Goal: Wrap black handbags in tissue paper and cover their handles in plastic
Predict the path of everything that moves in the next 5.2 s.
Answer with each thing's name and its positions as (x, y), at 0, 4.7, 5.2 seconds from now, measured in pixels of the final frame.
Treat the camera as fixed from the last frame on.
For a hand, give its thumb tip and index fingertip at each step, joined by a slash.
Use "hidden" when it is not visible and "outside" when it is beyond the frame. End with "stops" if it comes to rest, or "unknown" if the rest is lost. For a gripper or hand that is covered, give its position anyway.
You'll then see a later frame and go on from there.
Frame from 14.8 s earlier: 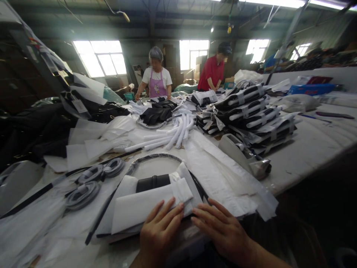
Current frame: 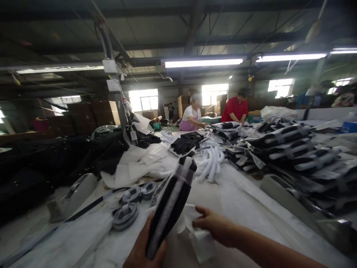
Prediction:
white tissue strip: (185, 173) (250, 229) (250, 229)
white tissue strip: (196, 231) hidden (201, 257)

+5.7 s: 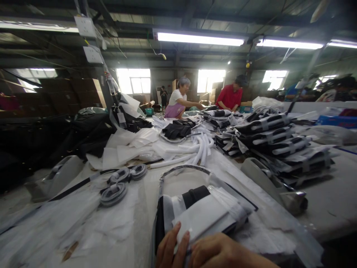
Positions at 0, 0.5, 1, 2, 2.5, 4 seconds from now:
black handbag with white padding: (198, 214) (191, 217) (193, 212) (198, 214) stops
white tissue strip: (180, 216) (177, 211) (177, 216) (180, 221) stops
left hand: (183, 249)/(187, 234) (186, 257)/(189, 234) (171, 256)/(189, 233) (191, 267)/(185, 230) (181, 246)/(185, 227) (182, 249)/(190, 241)
right hand: outside (176, 197)/(177, 201) (189, 206)/(182, 195) (193, 239)/(187, 233) (189, 253)/(189, 228) (196, 241)/(191, 235)

